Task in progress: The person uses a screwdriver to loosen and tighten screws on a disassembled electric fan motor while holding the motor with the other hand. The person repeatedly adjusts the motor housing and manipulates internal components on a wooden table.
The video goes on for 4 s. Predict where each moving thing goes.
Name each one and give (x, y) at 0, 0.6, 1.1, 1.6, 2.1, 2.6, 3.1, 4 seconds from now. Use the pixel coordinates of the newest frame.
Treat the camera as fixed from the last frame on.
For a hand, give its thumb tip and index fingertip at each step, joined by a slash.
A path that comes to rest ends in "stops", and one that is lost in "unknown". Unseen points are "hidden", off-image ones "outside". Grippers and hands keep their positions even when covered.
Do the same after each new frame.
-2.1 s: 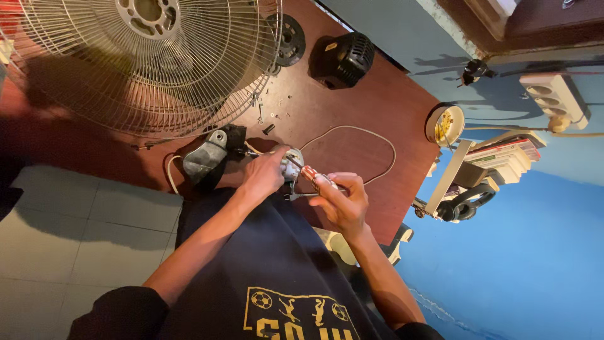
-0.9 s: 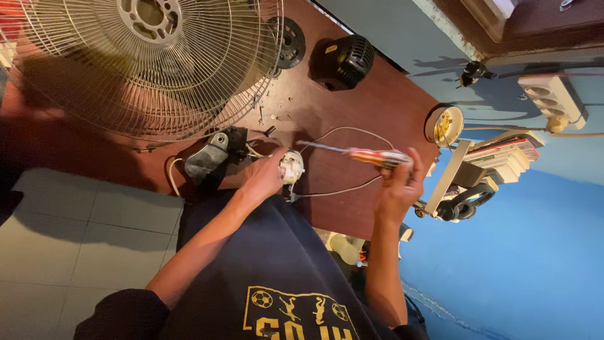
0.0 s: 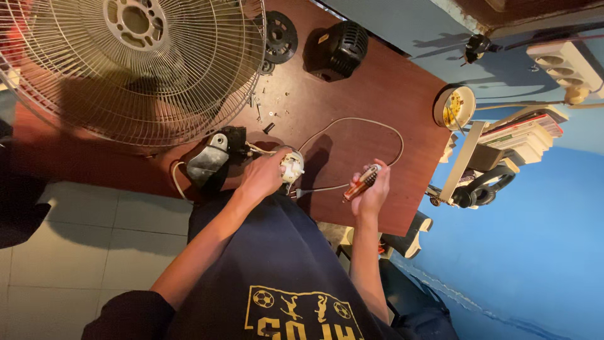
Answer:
orange-handled screwdriver: (357, 188) (355, 155) (336, 189) (322, 185) (318, 185) (315, 180) (314, 183) (311, 173)
right hand: (388, 168)/(378, 160) (382, 174)/(391, 169) (341, 207)/(337, 181) (330, 200)/(321, 178) (325, 199)/(318, 178) (318, 184)/(317, 173) (315, 194)/(317, 171) (308, 194)/(306, 160)

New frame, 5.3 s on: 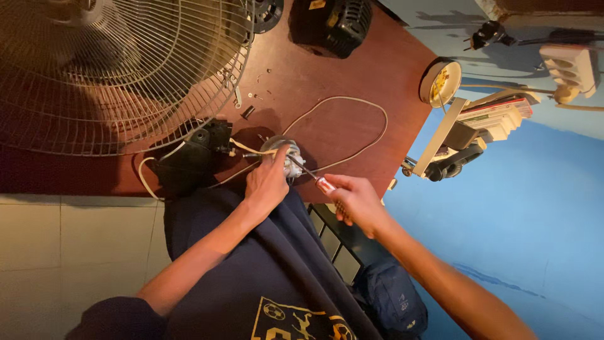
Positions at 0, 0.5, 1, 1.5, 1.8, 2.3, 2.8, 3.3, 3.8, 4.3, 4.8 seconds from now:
orange-handled screwdriver: (323, 184) (318, 186) (332, 190) (312, 157) (298, 157) (285, 157) (289, 148) (281, 153) (278, 154) (290, 149) (295, 149)
silver fan motor with white gearbox: (286, 158) (285, 158) (285, 169) (282, 145) (272, 152) (269, 154) (276, 159) (272, 164) (273, 162) (279, 162) (285, 160)
left hand: (282, 175)/(287, 145) (279, 179)/(286, 147) (280, 185)/(284, 149) (277, 154)/(267, 144) (265, 162)/(252, 155) (265, 167)/(252, 162) (278, 183)/(260, 143) (269, 183)/(279, 140) (263, 183)/(277, 140) (270, 185)/(280, 145) (279, 184)/(285, 146)
right hand: (329, 191)/(325, 174) (327, 201)/(319, 181) (341, 208)/(343, 184) (297, 166)/(299, 162) (290, 165)/(297, 158) (281, 167)/(287, 158) (287, 165)/(292, 152) (283, 169)/(286, 156) (287, 161)/(281, 151) (296, 158)/(292, 148) (301, 157)/(297, 148)

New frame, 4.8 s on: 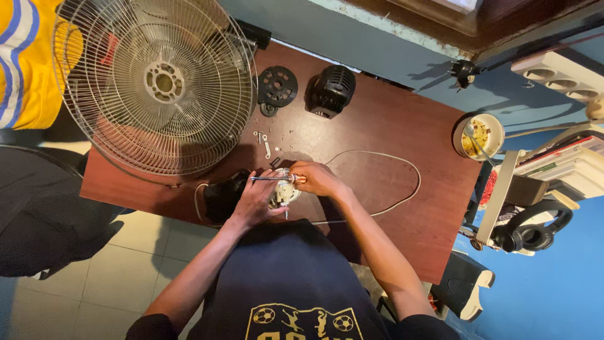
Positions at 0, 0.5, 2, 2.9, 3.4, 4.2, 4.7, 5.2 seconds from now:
orange-handled screwdriver: (291, 178) (335, 158) hidden (323, 196) (312, 189) (310, 188) (355, 191) (335, 199)
right hand: (296, 185)/(292, 178) (322, 163)/(326, 166) (284, 145)/(284, 138) (316, 193)/(314, 192) (301, 188)/(299, 188) (298, 186)/(301, 188) (352, 210)/(356, 197) (339, 205)/(356, 194)

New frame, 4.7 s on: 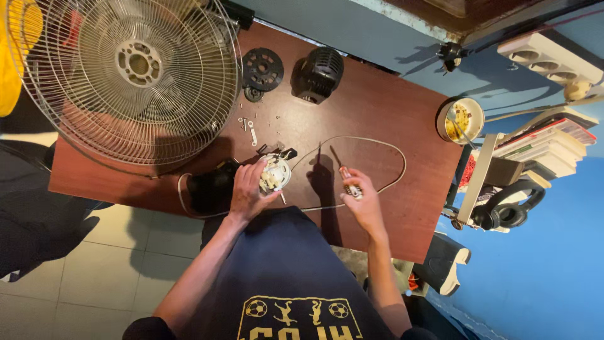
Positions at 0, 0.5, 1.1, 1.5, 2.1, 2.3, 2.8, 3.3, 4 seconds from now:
orange-handled screwdriver: (346, 177) (327, 184) (321, 181) (320, 181) (307, 192) stops
left hand: (279, 193)/(265, 161) (283, 195)/(269, 162) (283, 196)/(269, 163) (283, 195)/(269, 163) (284, 200)/(271, 166) (284, 200)/(271, 165) (284, 198)/(269, 165) (284, 199)/(269, 166) (288, 203)/(273, 168)
right hand: (344, 196)/(348, 183) (331, 190)/(347, 179) (322, 186)/(337, 174) (322, 186)/(337, 175) (301, 207)/(303, 184) (309, 200)/(302, 191) (304, 205)/(304, 191) (305, 207)/(300, 192) (305, 210)/(307, 191)

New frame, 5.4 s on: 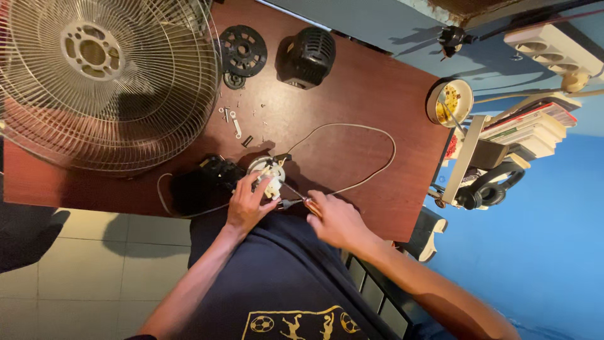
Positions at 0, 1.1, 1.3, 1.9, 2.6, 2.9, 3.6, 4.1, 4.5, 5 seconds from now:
orange-handled screwdriver: (309, 203) (304, 197) (302, 195) (303, 201) (323, 159) (306, 169) (299, 179) (293, 183) (293, 191) (294, 197)
left hand: (276, 198)/(269, 176) (275, 198)/(271, 176) (275, 199)/(273, 177) (270, 198)/(260, 178) (272, 207)/(266, 183) (270, 212)/(266, 187) (272, 211)/(270, 187) (270, 211)/(267, 188) (268, 215)/(268, 189) (268, 216)/(269, 192)
right hand: (311, 217)/(311, 191) (316, 222)/(306, 197) (313, 218)/(306, 195) (310, 207)/(305, 201) (307, 169)/(310, 167) (293, 180)/(288, 172) (287, 184)/(284, 177) (281, 193)/(282, 184) (282, 199)/(284, 187) (283, 204)/(284, 191)

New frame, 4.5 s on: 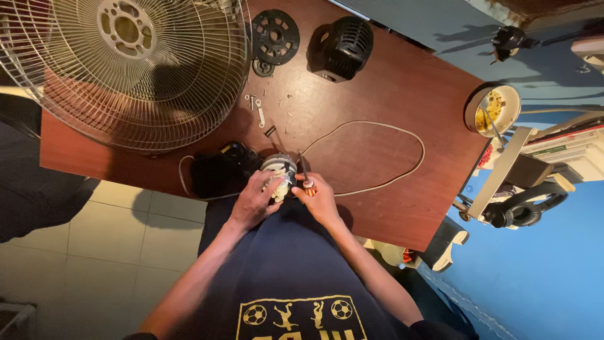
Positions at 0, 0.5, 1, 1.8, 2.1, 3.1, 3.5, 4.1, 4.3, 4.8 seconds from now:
orange-handled screwdriver: (307, 182) (307, 188) (308, 190) (302, 195) (302, 195) (302, 196) (302, 195) (309, 193) (308, 194) (332, 196)
silver fan motor with white gearbox: (279, 175) (279, 175) (278, 176) (279, 177) (279, 177) (279, 177) (279, 178) (283, 173) (285, 175) (310, 152)
left hand: (279, 204)/(281, 179) (279, 205)/(282, 181) (278, 206)/(282, 183) (279, 205)/(281, 185) (278, 205)/(282, 186) (278, 204)/(282, 186) (277, 205)/(283, 186) (286, 202)/(287, 179) (289, 201)/(289, 177) (305, 174)/(312, 138)
right hand: (294, 190)/(298, 177) (294, 194)/(297, 181) (296, 193)/(298, 183) (292, 198)/(297, 185) (292, 198)/(298, 184) (293, 201)/(297, 187) (292, 200)/(296, 188) (304, 183)/(299, 183) (306, 180)/(301, 183) (334, 184)/(327, 185)

